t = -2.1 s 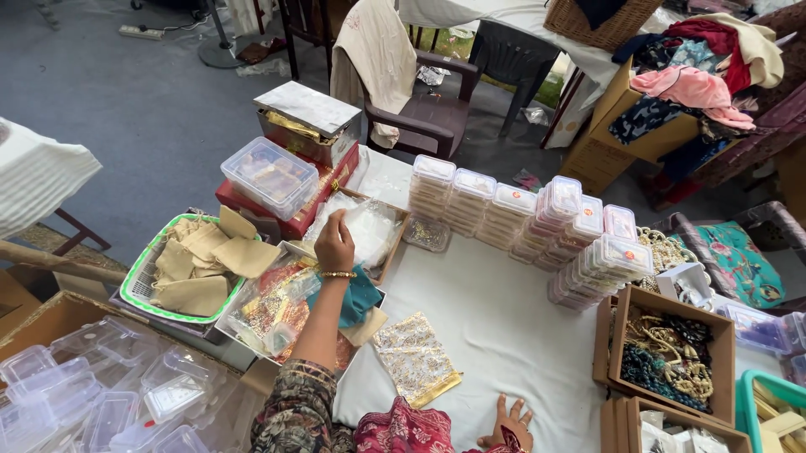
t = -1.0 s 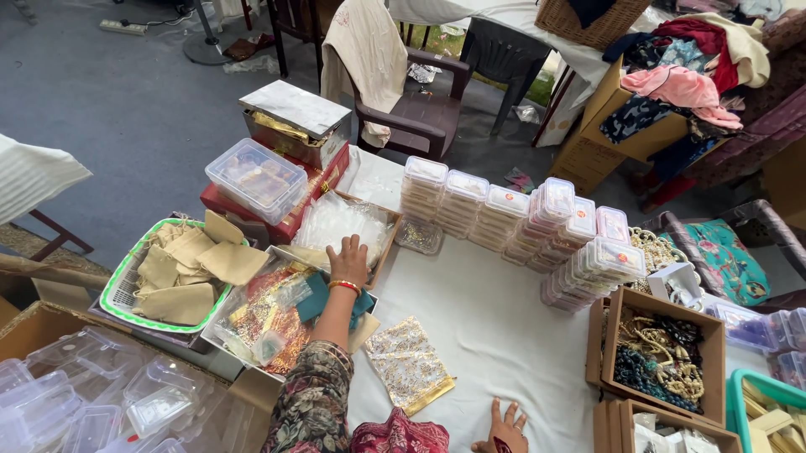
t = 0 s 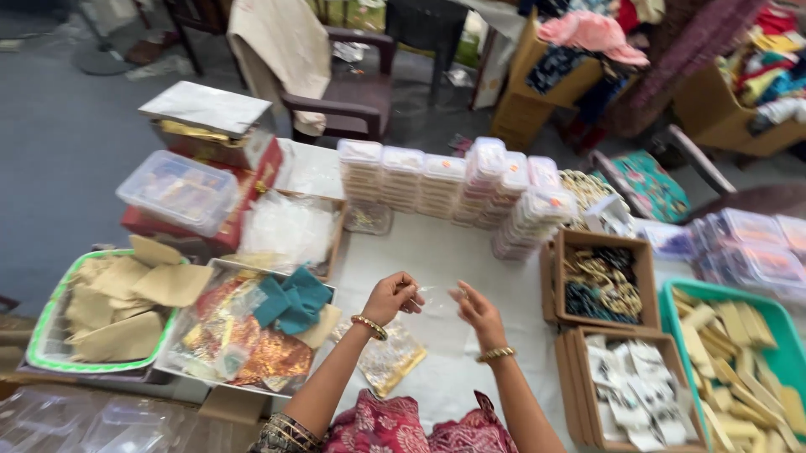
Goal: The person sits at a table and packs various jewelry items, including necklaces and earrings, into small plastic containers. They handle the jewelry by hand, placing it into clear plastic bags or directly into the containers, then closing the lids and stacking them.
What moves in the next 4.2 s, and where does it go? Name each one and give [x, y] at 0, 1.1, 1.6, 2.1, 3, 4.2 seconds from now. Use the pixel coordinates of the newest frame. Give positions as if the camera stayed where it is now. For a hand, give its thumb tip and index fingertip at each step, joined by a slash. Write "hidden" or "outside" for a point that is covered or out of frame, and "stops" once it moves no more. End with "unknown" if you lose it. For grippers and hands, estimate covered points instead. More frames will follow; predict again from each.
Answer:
small clear plastic bag: [436, 301] [495, 338] stops
black bead necklace: hidden hidden [592, 284] [651, 294] [511, 311] [502, 365]
left hand: [413, 286]/[415, 290] [507, 445]/[515, 445] [531, 444]/[527, 427] [558, 326]/[557, 314] [524, 296]/[522, 276] [514, 332]/[513, 347]
right hand: [462, 299]/[460, 284] [588, 296]/[588, 289] [585, 298]/[584, 287] [660, 267]/[664, 262] [515, 338]/[510, 325] [507, 348]/[504, 338]

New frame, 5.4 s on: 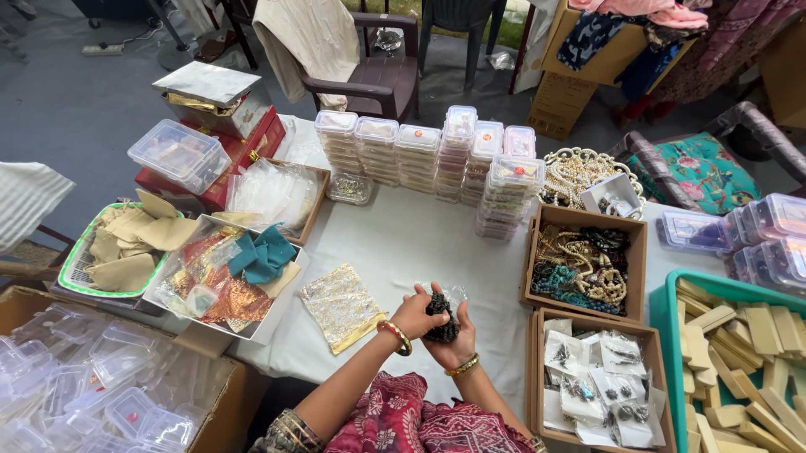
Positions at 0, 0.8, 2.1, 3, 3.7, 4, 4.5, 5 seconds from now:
small clear plastic bag: [441, 299] [441, 299] [438, 305] [433, 290] [437, 295] [442, 295] [440, 294] [437, 276]
black bead necklace: [441, 320] [452, 356] [462, 363] [456, 344] [448, 318] [443, 305] [439, 297] [435, 272]
left hand: [449, 318]/[440, 310] [442, 330]/[449, 319] [434, 327]/[431, 328] [439, 316]/[437, 314] [442, 308]/[441, 304] [432, 310]/[435, 307] [422, 332]/[435, 320] [414, 281]/[416, 279]
right hand: [471, 297]/[430, 281] [468, 342]/[448, 334] [482, 349]/[458, 339] [470, 334]/[451, 326] [460, 318]/[449, 310] [457, 336]/[456, 326] [488, 335]/[484, 311] [465, 285]/[466, 284]

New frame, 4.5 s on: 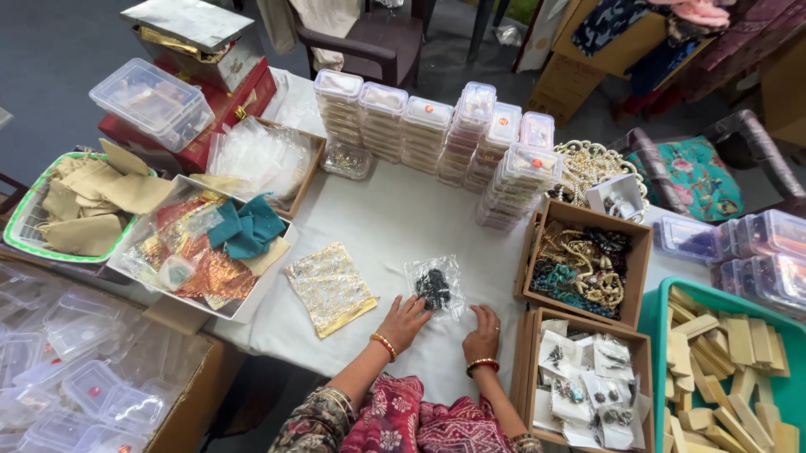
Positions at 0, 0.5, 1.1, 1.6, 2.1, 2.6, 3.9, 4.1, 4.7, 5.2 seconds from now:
small clear plastic bag: [435, 286] [435, 269] [430, 282] [429, 288] [430, 296] [432, 311] [384, 309] [390, 300] [383, 301] hidden
black bead necklace: [433, 288] [434, 265] [427, 278] [430, 288] [428, 296] [433, 311] [384, 307] [390, 299] hidden hidden
gold and silver patterned pouch: [330, 288] [330, 288] [330, 288] [330, 288] [330, 288] [330, 288] [343, 272] [352, 266] [351, 277] [354, 281]
left hand: [414, 323]/[428, 312] [411, 272]/[414, 270] [410, 297]/[411, 298] [415, 289]/[406, 279] [417, 295]/[414, 283] [406, 299]/[406, 285] [362, 294]/[366, 288] [369, 294]/[375, 291] [367, 313]/[343, 293] [368, 330]/[365, 312]
right hand: [480, 331]/[478, 307] [463, 281]/[464, 279] [445, 306]/[446, 303] [449, 296]/[454, 299] [452, 297]/[459, 299] [435, 316]/[432, 305] [381, 312]/[384, 300] [383, 301]/[386, 290] [388, 296]/[389, 289] [391, 294]/[397, 289]

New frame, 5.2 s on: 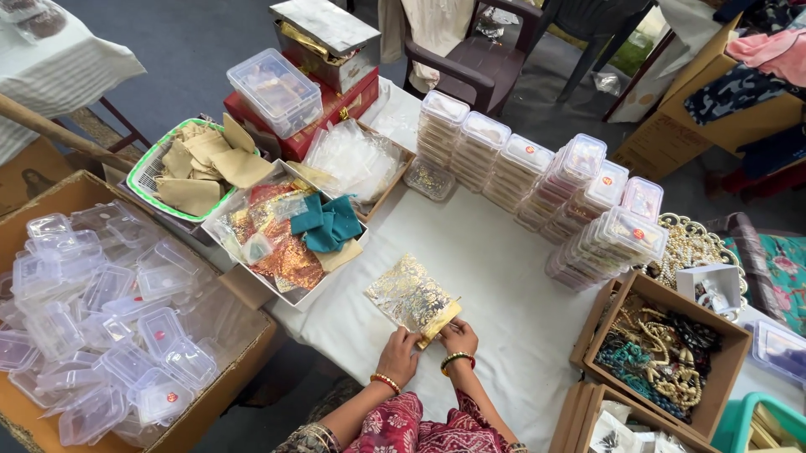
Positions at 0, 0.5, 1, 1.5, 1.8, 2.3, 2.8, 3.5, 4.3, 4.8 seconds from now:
left hand: [419, 354]/[420, 336] [410, 355]/[419, 340] [397, 347]/[400, 335] [407, 342]/[396, 326] [422, 345]/[405, 318] [406, 340]/[400, 320] [400, 343]/[403, 323] [401, 339]/[403, 322] [389, 330]/[411, 313] [385, 318]/[390, 317]
right hand: [443, 320]/[449, 316] [439, 322]/[442, 319] [434, 337]/[441, 329] [453, 329]/[441, 324] [443, 329]/[438, 328] [432, 320]/[425, 320] [417, 318]/[423, 317] [409, 324]/[419, 311] [472, 339]/[454, 317] [457, 333]/[456, 323]

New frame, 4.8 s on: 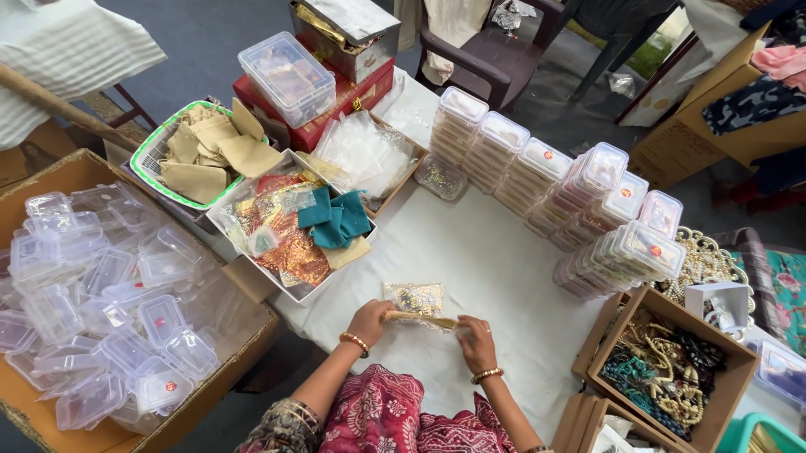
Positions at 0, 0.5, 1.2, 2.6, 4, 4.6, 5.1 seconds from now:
gold and silver patterned pouch: [417, 306] [416, 307] [407, 299] [444, 295] [447, 295] stops
clear plastic container with white insert: [164, 266] [164, 266] [164, 266] [164, 266] [164, 266] [154, 236] [141, 227]
left hand: [387, 315]/[391, 314] [395, 311]/[389, 310] [416, 329]/[423, 297] [182, 294]/[185, 282] [228, 289]/[223, 269] [197, 270]/[197, 255] [181, 259]/[173, 253]
right hand: [458, 335]/[458, 325] [439, 313]/[441, 317] [423, 295]/[423, 278] [445, 294]/[448, 299] stops

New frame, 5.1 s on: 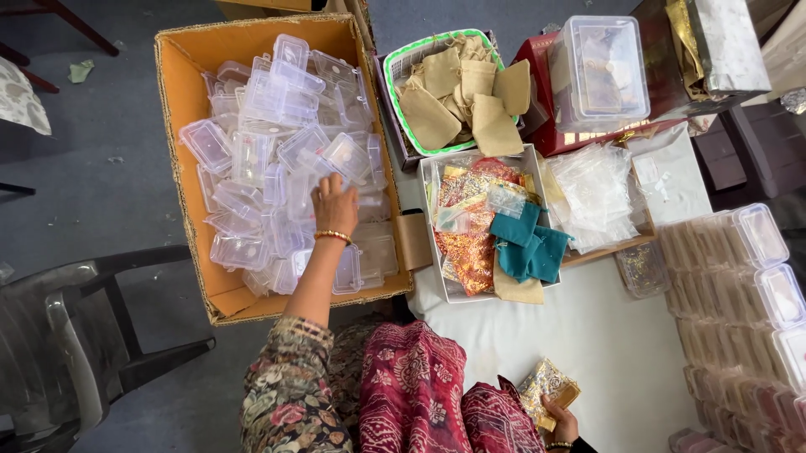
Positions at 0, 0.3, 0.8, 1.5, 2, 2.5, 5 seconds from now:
gold and silver patterned pouch: [548, 393] [549, 390] [555, 403] [553, 400] [548, 400] [546, 395] [526, 393]
clear plastic container with white insert: [346, 156] [357, 172] [357, 172] hidden hidden hidden hidden
left hand: [356, 205]/[355, 196] [354, 276]/[360, 259] [375, 209]/[378, 202] [313, 197]/[307, 189] [306, 210]/[300, 201] [356, 291]/[360, 277] [345, 162]/[350, 141]
right hand: [547, 394]/[543, 392] [550, 392]/[547, 391] [556, 403]/[551, 402] [555, 403]/[552, 402] [551, 401]/[549, 400] [547, 397]/[544, 396] [516, 411]/[512, 409]

